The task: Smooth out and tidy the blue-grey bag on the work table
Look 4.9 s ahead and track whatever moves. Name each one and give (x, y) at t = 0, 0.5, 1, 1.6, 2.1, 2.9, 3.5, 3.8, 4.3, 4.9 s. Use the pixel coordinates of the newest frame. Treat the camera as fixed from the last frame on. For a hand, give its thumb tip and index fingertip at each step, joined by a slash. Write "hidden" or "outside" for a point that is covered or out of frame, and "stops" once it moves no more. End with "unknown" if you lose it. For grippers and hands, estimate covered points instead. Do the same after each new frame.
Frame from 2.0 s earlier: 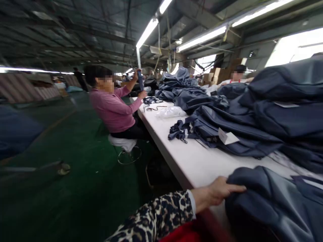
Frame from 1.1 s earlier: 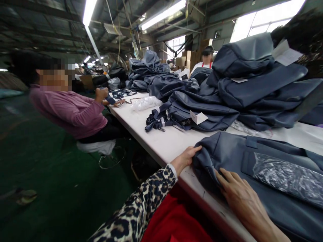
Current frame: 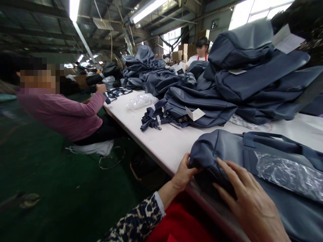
blue-grey duffel bag with plastic-covered patch: (274, 180) (277, 183) (271, 183) (269, 184) (258, 178) (260, 176) (284, 194) (273, 194) (261, 181) (246, 174)
left hand: (205, 169)/(196, 157) (208, 172)/(202, 160) (198, 171)/(194, 167) (197, 168)/(196, 164) (191, 163)/(188, 160) (198, 162)/(201, 158) (213, 194)/(217, 171) (200, 179)/(208, 165) (242, 180)/(249, 171) outside/(308, 241)
right hand: (220, 180)/(217, 161) (216, 181)/(208, 170) (209, 188)/(202, 177) (204, 195)/(197, 184) (198, 157)/(196, 145) (199, 158)/(196, 145) (281, 173)/(276, 157) (296, 194)/(299, 177) outside (308, 234)/(300, 216)

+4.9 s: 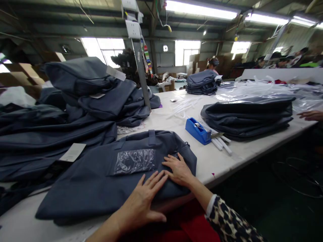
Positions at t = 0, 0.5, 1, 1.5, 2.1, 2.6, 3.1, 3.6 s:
blue-grey duffel bag with plastic-covered patch: (130, 170) (128, 172) (126, 171) (121, 179) (117, 184) (116, 188) (117, 188) (120, 184)
left hand: (159, 206)/(164, 174) (152, 177)/(156, 166) (148, 185)/(156, 171) (143, 222)/(152, 199) (125, 232)/(135, 207) (116, 241)/(132, 216) (117, 233)/(131, 210) (119, 218)/(133, 195)
right hand: (164, 170)/(161, 164) (193, 163)/(193, 152) (186, 170)/(186, 162) (190, 163)/(188, 154) (182, 162)/(184, 170) (181, 164)/(184, 168) (178, 162)/(181, 168) (179, 164)/(178, 163)

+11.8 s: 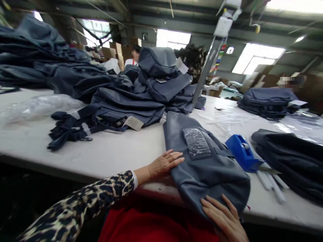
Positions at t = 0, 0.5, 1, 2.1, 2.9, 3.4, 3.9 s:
blue-grey duffel bag with plastic-covered patch: (201, 157) (192, 156) (195, 155) (195, 156) (199, 162) (201, 166) (206, 167)
left hand: (173, 170)/(182, 161) (171, 160)/(177, 156) (170, 158)/(175, 152) (173, 157)/(177, 152) (194, 186)/(195, 182) (177, 162)/(182, 160) (173, 159)/(180, 157)
right hand: (215, 219)/(203, 208) (236, 211)/(233, 200) (223, 209)/(221, 206) (227, 211)/(224, 218) unknown

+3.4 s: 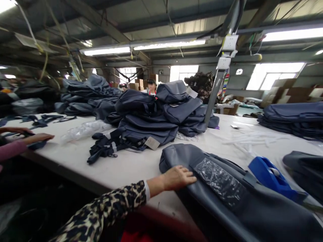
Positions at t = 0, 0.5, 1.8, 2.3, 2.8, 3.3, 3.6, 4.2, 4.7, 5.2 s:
blue-grey duffel bag with plastic-covered patch: (218, 191) (224, 193) (215, 186) (205, 196) (199, 187) (197, 186) (199, 190) (201, 192) (199, 190) (197, 187)
left hand: (191, 183)/(196, 182) (187, 180)/(195, 179) (182, 189)/(187, 186) (214, 202)/(221, 182) (211, 197)/(214, 175) (210, 189)/(209, 168) (205, 181)/(202, 173) (205, 181)/(200, 173) (204, 177)/(197, 172) (203, 174)/(196, 170)

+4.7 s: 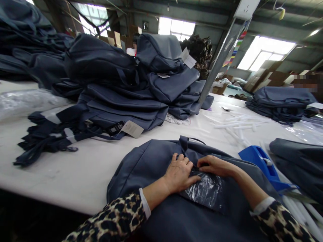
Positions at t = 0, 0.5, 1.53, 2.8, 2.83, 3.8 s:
blue-grey duffel bag with plastic-covered patch: (194, 194) (192, 193) (194, 197) (192, 195) (190, 193) (203, 186)
left hand: (202, 179)/(192, 169) (202, 177)/(192, 169) (200, 167)/(187, 171) (197, 172)/(194, 153) (197, 172)/(194, 153) unknown
right hand: (201, 171)/(202, 173) (200, 176)/(203, 179) (189, 209)/(189, 197) (205, 217)/(198, 204) (210, 204)/(203, 195) (222, 172)/(227, 165)

